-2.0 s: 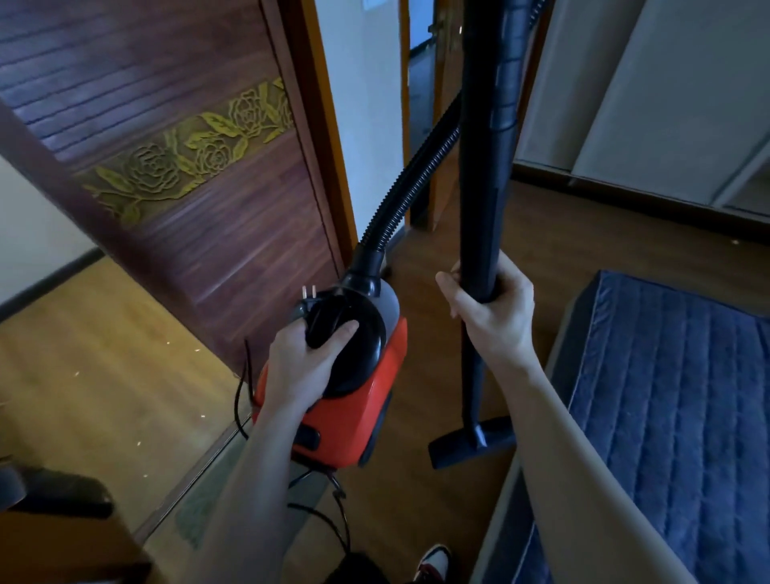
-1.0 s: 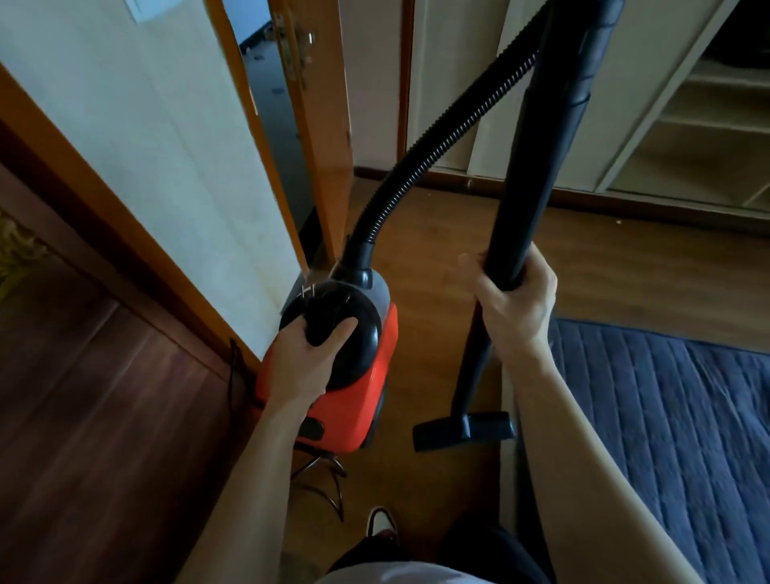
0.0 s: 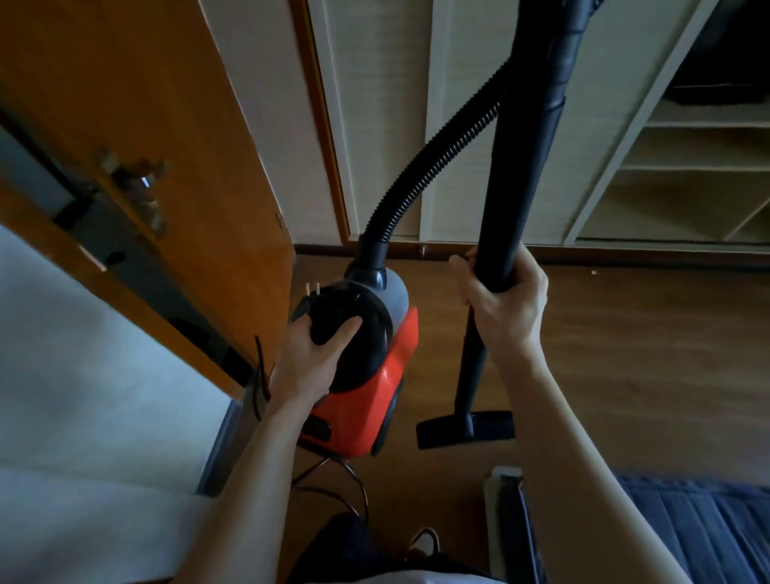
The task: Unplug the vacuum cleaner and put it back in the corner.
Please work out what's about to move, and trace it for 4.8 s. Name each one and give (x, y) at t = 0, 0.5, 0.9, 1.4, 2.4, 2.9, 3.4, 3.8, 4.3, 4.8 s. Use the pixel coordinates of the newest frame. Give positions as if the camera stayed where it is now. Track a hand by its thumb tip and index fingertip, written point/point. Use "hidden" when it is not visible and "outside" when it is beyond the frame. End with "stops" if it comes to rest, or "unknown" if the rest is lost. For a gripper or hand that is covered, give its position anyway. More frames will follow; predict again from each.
red canister vacuum cleaner: (355, 364) (420, 230) (469, 160) (558, 143) outside outside outside outside outside outside
black vacuum wand with floor nozzle: (503, 223) (543, 139) (589, 78) (706, 84) outside outside outside outside outside outside
left hand: (358, 316)/(347, 337) (428, 196)/(417, 209) (488, 141)/(480, 148) (582, 125)/(567, 132) outside outside outside outside outside outside
right hand: (459, 263)/(474, 273) (506, 174)/(518, 183) (548, 110)/(557, 116) (653, 116)/(655, 117) outside outside outside outside outside outside

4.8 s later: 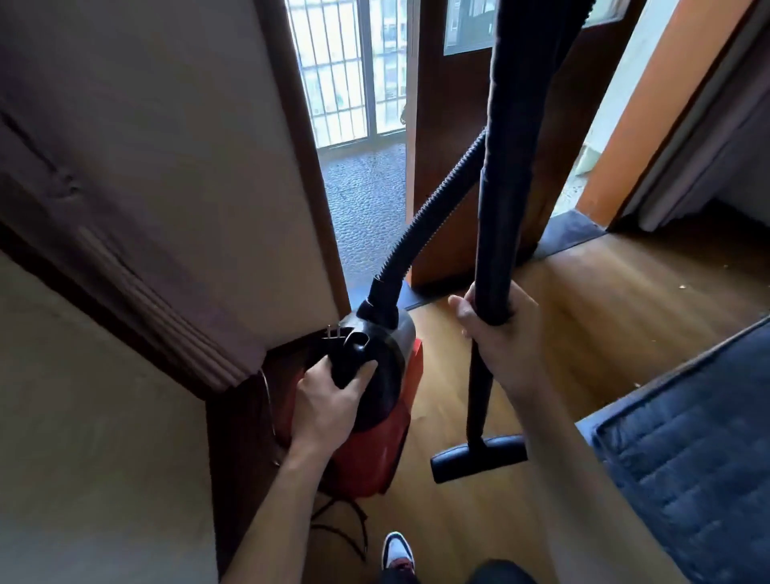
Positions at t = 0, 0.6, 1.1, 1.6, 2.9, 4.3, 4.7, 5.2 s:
red canister vacuum cleaner: (363, 405) (417, 274) (507, 185) (566, 148) (690, 94) outside outside outside
black vacuum wand with floor nozzle: (497, 241) (538, 161) (618, 102) (673, 100) outside outside outside outside
left hand: (372, 362)/(362, 363) (424, 244)/(416, 246) (513, 161)/(506, 164) (572, 132)/(572, 130) (708, 81)/(695, 90) outside outside outside
right hand: (457, 302)/(471, 315) (499, 203)/(507, 215) (579, 138)/(588, 147) (631, 133)/(641, 137) outside outside outside outside

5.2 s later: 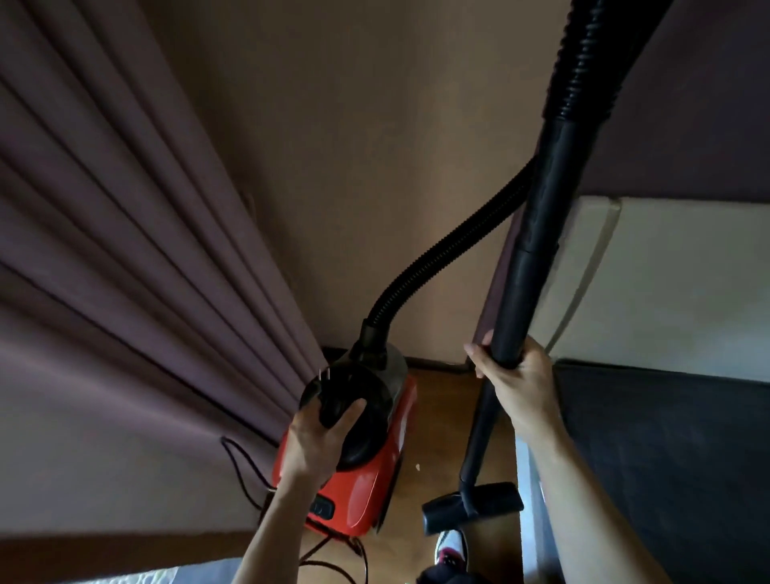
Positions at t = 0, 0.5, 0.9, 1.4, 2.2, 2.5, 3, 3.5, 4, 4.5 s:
red canister vacuum cleaner: (354, 440) (361, 432) (361, 419) (377, 433) (394, 441) (397, 441) (395, 437) (394, 436) (395, 429) (396, 427)
black vacuum wand with floor nozzle: (517, 307) (472, 281) (450, 276) (414, 308) (414, 334) (419, 331) (418, 331) (417, 332) (417, 330) (418, 325)
left hand: (360, 405)/(351, 396) (361, 404)/(352, 406) (364, 389)/(351, 392) (381, 410)/(371, 411) (398, 415)/(393, 415) (402, 416)/(395, 413) (402, 415)/(394, 412) (404, 411)/(398, 412) (406, 403)/(398, 405) (408, 399)/(398, 401)
right hand: (468, 348)/(481, 356) (440, 317)/(457, 326) (429, 321)/(434, 315) (402, 337)/(407, 336) (401, 331)/(407, 330) (402, 341)/(408, 342) (401, 343)/(408, 349) (402, 340)/(408, 344) (402, 337)/(408, 341) (403, 335)/(408, 334)

